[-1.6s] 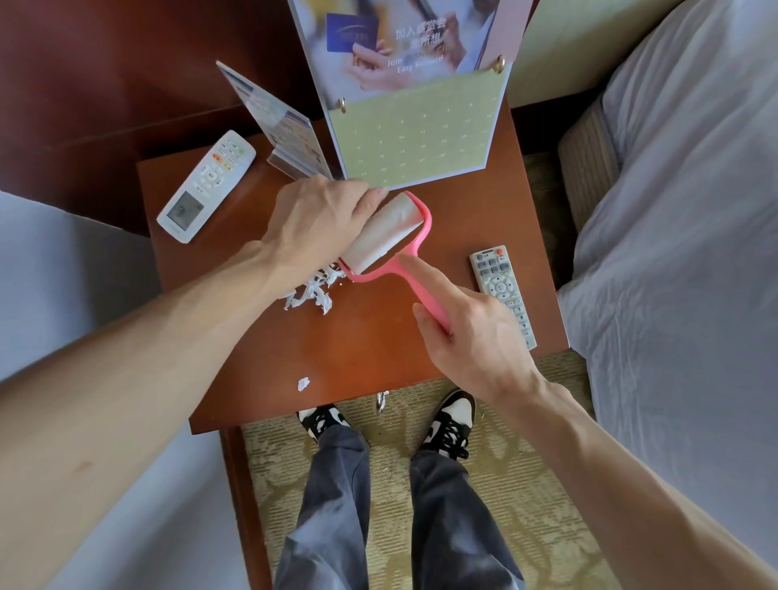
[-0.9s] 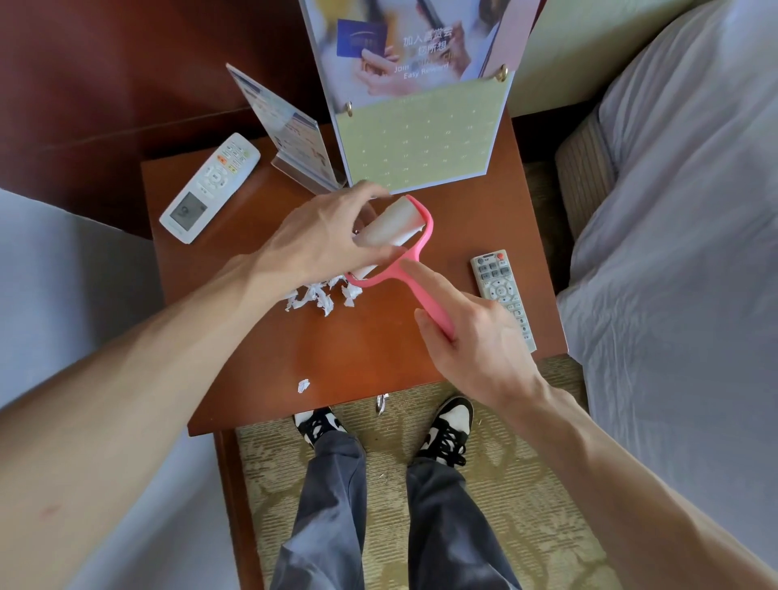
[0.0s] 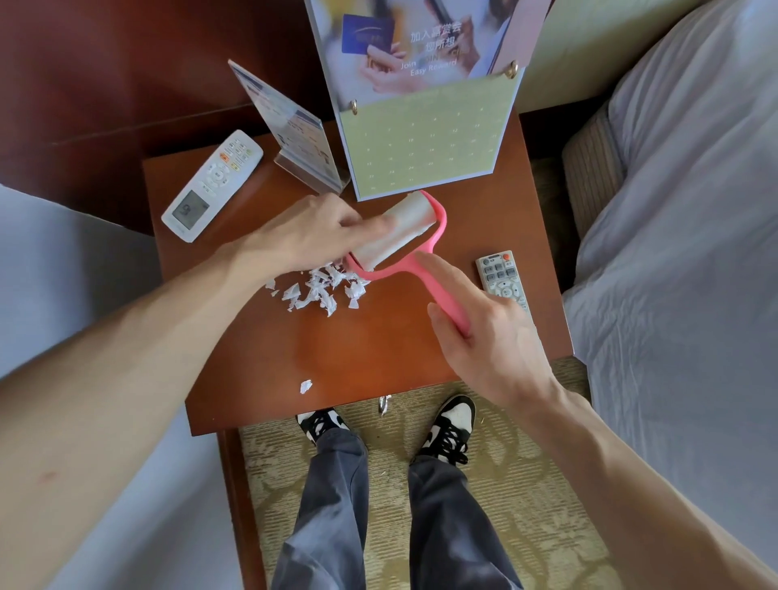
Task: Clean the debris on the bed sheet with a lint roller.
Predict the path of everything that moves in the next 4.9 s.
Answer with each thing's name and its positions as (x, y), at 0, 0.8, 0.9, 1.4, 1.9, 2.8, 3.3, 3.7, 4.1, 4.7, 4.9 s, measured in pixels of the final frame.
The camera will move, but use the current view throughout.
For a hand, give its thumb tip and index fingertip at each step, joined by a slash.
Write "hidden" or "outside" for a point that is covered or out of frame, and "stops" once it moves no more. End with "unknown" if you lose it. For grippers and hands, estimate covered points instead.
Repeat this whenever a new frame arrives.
pink lint roller: (404, 246) (419, 245) (414, 243) (414, 231) (413, 233) (410, 258) (419, 266) (422, 264) (440, 264) (666, 320) outside
left hand: (396, 220)/(340, 248) (406, 262)/(406, 194) (398, 269)/(413, 212) (400, 251)/(422, 184) (405, 248)/(411, 205) (407, 263)/(405, 212) (390, 246)/(381, 234) (384, 231)/(373, 226) (395, 212)/(377, 214) (588, 226)/(606, 185) outside
right hand: (441, 304)/(420, 244) (457, 304)/(430, 247) (450, 303)/(425, 246) (444, 298)/(421, 237) (447, 299)/(421, 238) (440, 321)/(417, 258) (448, 325)/(426, 266) (455, 324)/(427, 264) (476, 325)/(445, 268) (644, 382)/(685, 320) outside

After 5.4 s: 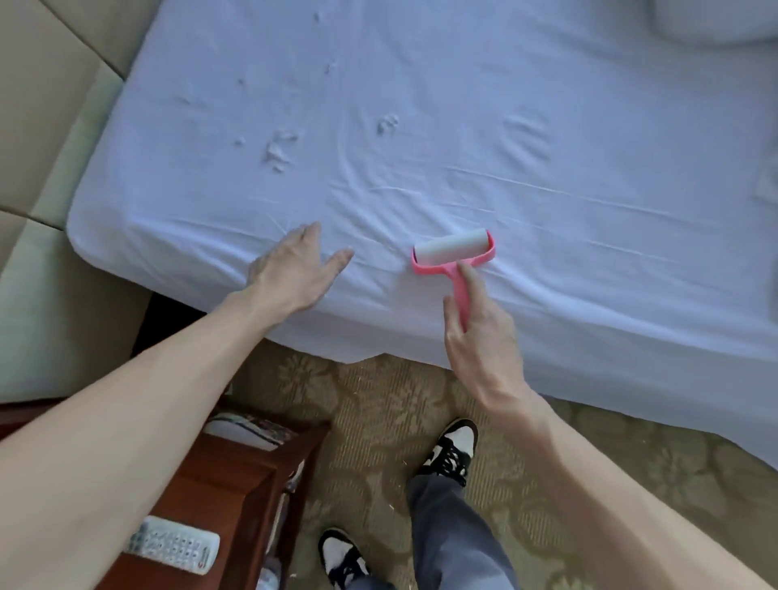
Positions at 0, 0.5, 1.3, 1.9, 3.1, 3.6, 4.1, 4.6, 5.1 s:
pink lint roller: (455, 263) (323, 201) (265, 107) (263, 40) (219, 119) (204, 69) (191, 29) (164, 8) (158, 70)
left hand: (349, 247)/(313, 223) (256, 219)/(227, 213) (193, 154)/(180, 135) (199, 131)/(186, 115) (192, 157)/(150, 132) (188, 162)/(146, 126) (192, 165)/(149, 137) (193, 164)/(151, 137) (188, 160)/(140, 127)
right hand: (450, 300)/(453, 259) (330, 243)/(328, 189) (271, 145)/(272, 103) (276, 74)/(274, 37) (226, 145)/(219, 118) (217, 89)/(208, 75) (204, 45)/(194, 33) (182, 31)/(172, 2) (167, 69)/(167, 61)

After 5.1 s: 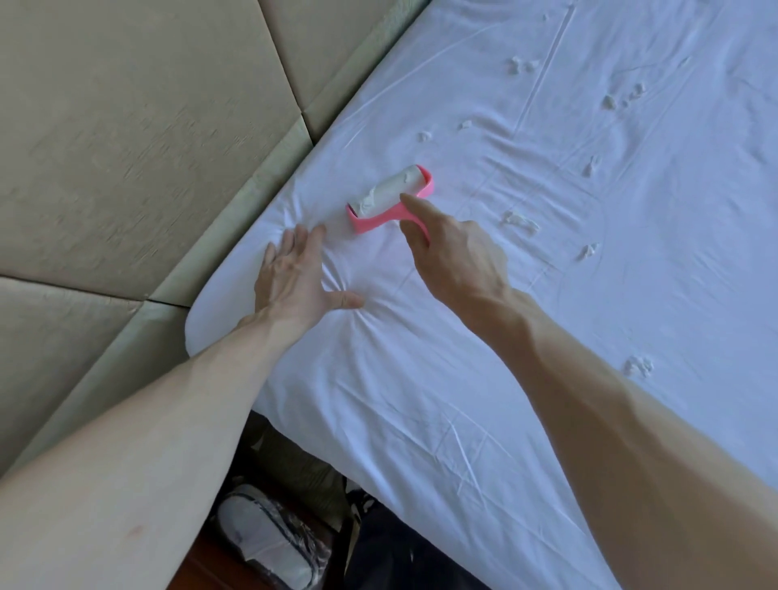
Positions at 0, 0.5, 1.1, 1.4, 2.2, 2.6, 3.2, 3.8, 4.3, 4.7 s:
pink lint roller: (393, 204) (432, 279) (530, 331) (574, 319) (585, 271) (583, 209) (607, 134) (665, 55) outside outside
left hand: (365, 298)/(317, 224) (362, 296)/(318, 228) (362, 297)/(340, 216) (427, 267)/(402, 213) (462, 227)/(470, 213) (467, 146)/(479, 127) (536, 72)/(551, 53) (615, 24)/outside outside outside
right hand: (410, 217)/(405, 191) (449, 307)/(443, 269) (537, 375)/(542, 328) (578, 354)/(588, 315) (577, 295)/(590, 265) (572, 232)/(590, 205) (596, 147)/(625, 134) (650, 69)/(667, 54) outside outside

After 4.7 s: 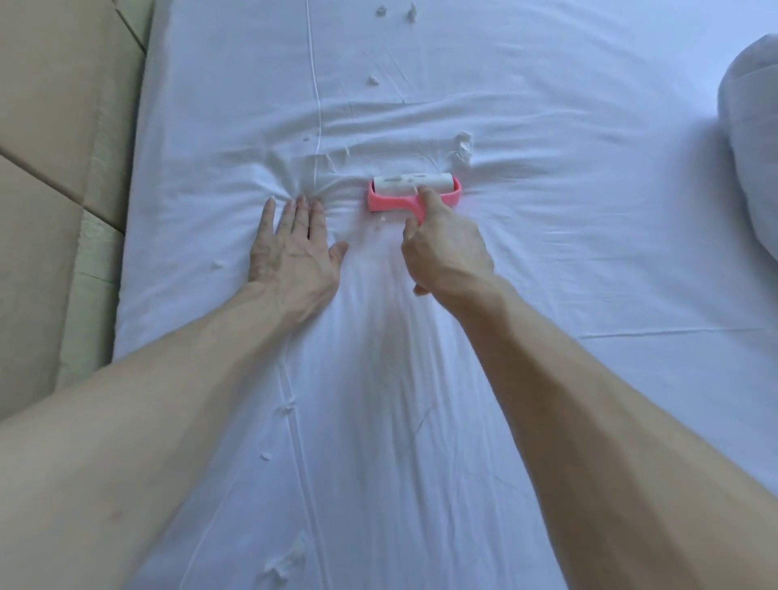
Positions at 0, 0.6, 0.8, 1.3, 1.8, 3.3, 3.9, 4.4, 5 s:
pink lint roller: (413, 195) (519, 361) (586, 551) outside outside outside outside outside outside
left hand: (336, 239)/(310, 200) (381, 374)/(366, 356) (460, 571)/(449, 508) outside outside outside outside outside outside
right hand: (417, 222)/(415, 190) (528, 411)/(540, 347) outside/(612, 546) outside outside outside outside outside outside

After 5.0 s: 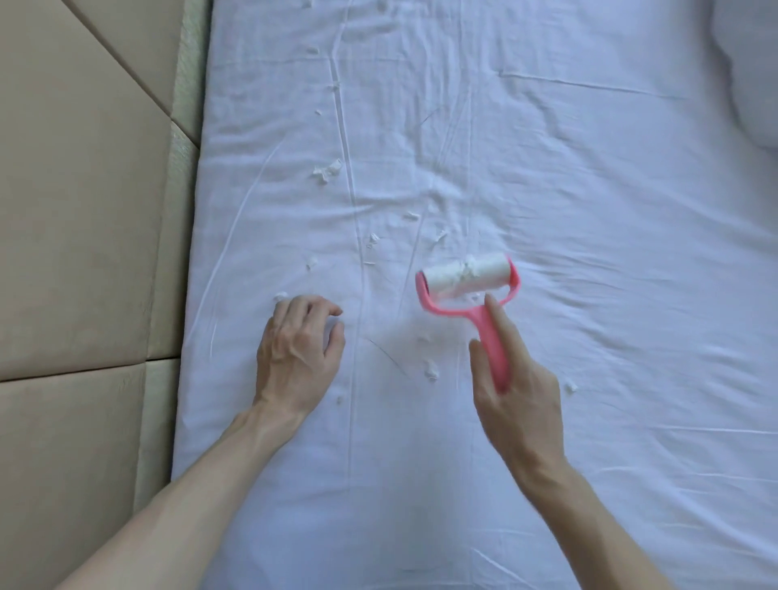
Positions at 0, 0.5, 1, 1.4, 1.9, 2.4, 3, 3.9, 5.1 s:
pink lint roller: (470, 296) (435, 344) (411, 211) (380, 154) (329, 152) (359, 74) (472, 369) (451, 399) (452, 301)
left hand: (330, 325)/(329, 316) (357, 331)/(355, 317) (297, 266)/(293, 249) (254, 250)/(244, 229) (242, 199)/(250, 192) (249, 188)/(256, 190) (376, 324)/(376, 302) (360, 406)/(360, 381) (350, 333)/(353, 311)
right hand: (475, 348)/(489, 295) (435, 388)/(444, 336) (421, 244)/(418, 199) (387, 195)/(392, 140) (321, 193)/(334, 141) (359, 122)/(373, 61) (464, 427)/(491, 374) (445, 440)/(469, 391) (448, 350)/(473, 299)

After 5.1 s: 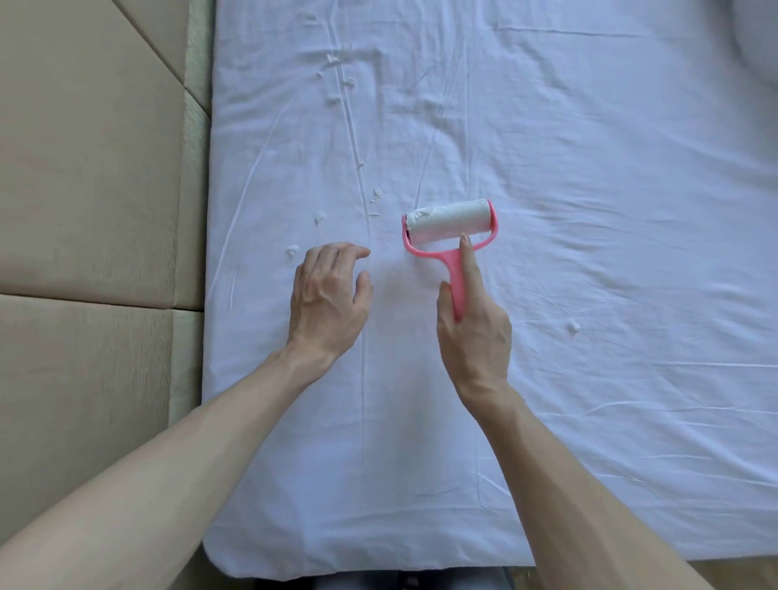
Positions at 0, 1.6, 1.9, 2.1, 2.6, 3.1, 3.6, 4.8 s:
pink lint roller: (451, 238) outside outside outside outside outside outside outside
right hand: (449, 287)/(470, 234) outside outside outside outside outside outside outside

